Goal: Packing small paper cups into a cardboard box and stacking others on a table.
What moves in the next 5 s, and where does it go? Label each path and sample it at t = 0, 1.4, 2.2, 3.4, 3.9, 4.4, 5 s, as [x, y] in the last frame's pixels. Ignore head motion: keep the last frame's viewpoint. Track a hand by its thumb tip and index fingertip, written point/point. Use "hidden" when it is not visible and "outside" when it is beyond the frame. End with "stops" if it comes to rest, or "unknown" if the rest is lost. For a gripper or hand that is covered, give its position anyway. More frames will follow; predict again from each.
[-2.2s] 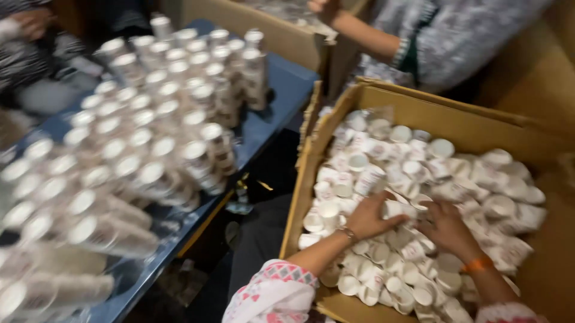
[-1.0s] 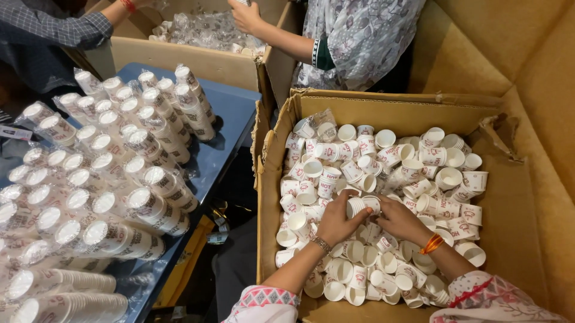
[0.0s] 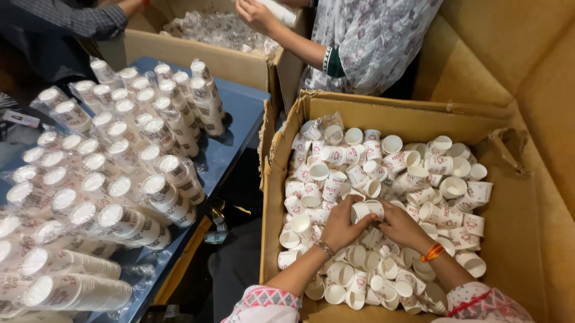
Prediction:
long stack of white paper cups: [367, 212] [363, 213] [364, 218] [362, 219] [363, 219] [364, 220] [365, 224]
left hand: [374, 216]/[361, 199] [371, 217]/[358, 200] [366, 223]/[361, 202] [369, 225]/[359, 204] [368, 225]/[358, 205] [370, 226]/[361, 207] [371, 230]/[365, 210]
right hand: [379, 226]/[372, 208] [377, 226]/[370, 206] [375, 233]/[368, 204] [369, 238]/[361, 199] [368, 246]/[365, 205] [367, 251]/[372, 230] [365, 248]/[364, 213]

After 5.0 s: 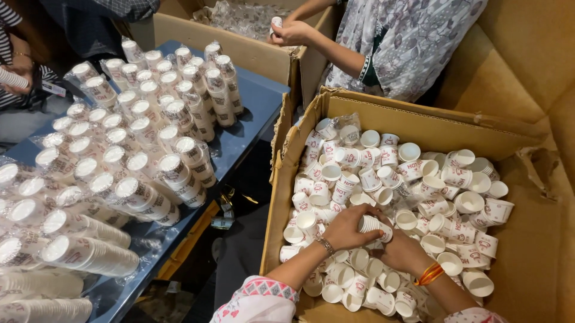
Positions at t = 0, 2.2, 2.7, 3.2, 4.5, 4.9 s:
long stack of white paper cups: [375, 228] hidden hidden hidden [392, 204] [383, 198]
right hand: [372, 253]/[375, 218] [238, 41]/[235, 58] [215, 120]/[214, 131] [314, 168]/[309, 167] [403, 231]/[403, 223] [401, 234]/[404, 229]

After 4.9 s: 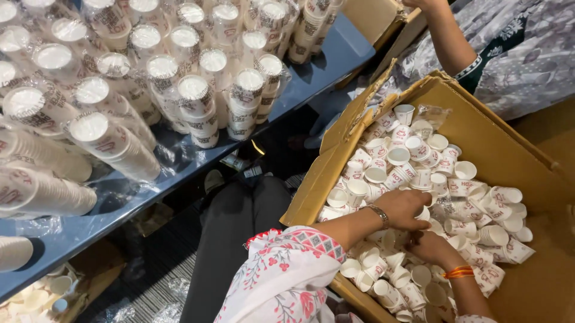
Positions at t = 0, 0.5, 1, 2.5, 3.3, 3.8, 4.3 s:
long stack of white paper cups: [422, 214] [424, 217] [419, 211] [445, 219] [418, 207] [372, 172] [413, 209]
short stack of printed paper cups: hidden hidden hidden [489, 219] [482, 229] [483, 231] [463, 219]
left hand: [428, 228]/[427, 206] [429, 230]/[429, 208] [425, 223]/[423, 202] [446, 227]/[456, 213] [420, 218]/[424, 202] [378, 179]/[377, 164] [412, 217]/[415, 193]
right hand: [407, 249]/[410, 245] [408, 249]/[411, 243] [417, 260]/[409, 241] [478, 223]/[493, 212] [474, 232]/[485, 220] [474, 235]/[488, 224] [463, 215]/[460, 207]

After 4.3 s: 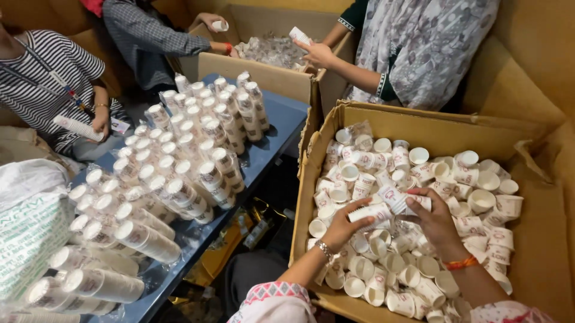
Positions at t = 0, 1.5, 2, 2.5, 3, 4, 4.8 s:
long stack of white paper cups: [370, 214] [362, 218] [370, 243] [347, 212] [365, 229] [369, 234] [363, 223]
left hand: [368, 220]/[368, 200] [361, 221]/[356, 202] [370, 254]/[371, 229] [352, 221]/[345, 203] [364, 239]/[360, 215] unknown
right hand: [408, 201]/[407, 196] [377, 222]/[382, 216] [379, 216]/[365, 215] [349, 258]/[348, 240] [384, 222]/[378, 218] [366, 240]/[372, 221] [357, 234]/[361, 214]

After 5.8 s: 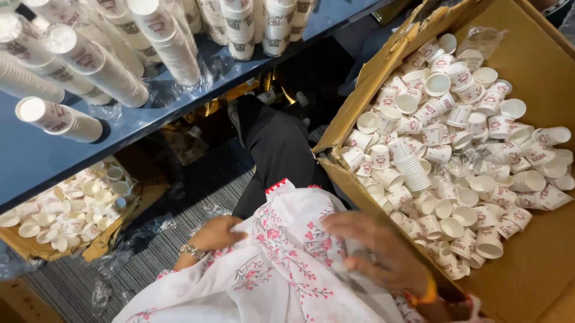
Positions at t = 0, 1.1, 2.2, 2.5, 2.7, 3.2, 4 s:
long stack of white paper cups: [411, 169] [411, 169] [411, 169] [408, 176] [436, 176] [439, 162] [459, 158]
left hand: [241, 229]/[236, 215] outside [459, 161]/[467, 150] [431, 168]/[430, 160] [438, 174]/[431, 163] [442, 160]/[442, 142] [449, 172]/[456, 143]
right hand: [345, 236]/[341, 207] [193, 251]/[175, 250] [448, 176]/[451, 168] [382, 190]/[397, 178] [407, 182]/[427, 163] [451, 167]/[446, 145] [460, 167]/[464, 161]

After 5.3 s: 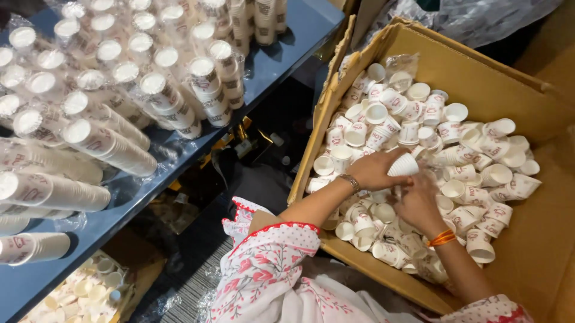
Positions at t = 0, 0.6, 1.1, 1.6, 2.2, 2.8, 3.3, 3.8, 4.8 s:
left hand: [407, 183]/[405, 151] [410, 181]/[408, 148] [408, 193]/[415, 152] [411, 189]/[422, 152] [412, 190]/[421, 152] [401, 189]/[408, 154] [404, 194]/[407, 159] [401, 172]/[399, 145] [397, 180]/[391, 149]
right hand: [398, 195]/[408, 175] [395, 206]/[394, 182] [418, 173]/[415, 156] [377, 199]/[382, 184] [384, 204]/[384, 192] [442, 172]/[442, 170] [415, 185]/[423, 162] [415, 178]/[418, 166] [386, 202]/[387, 185]

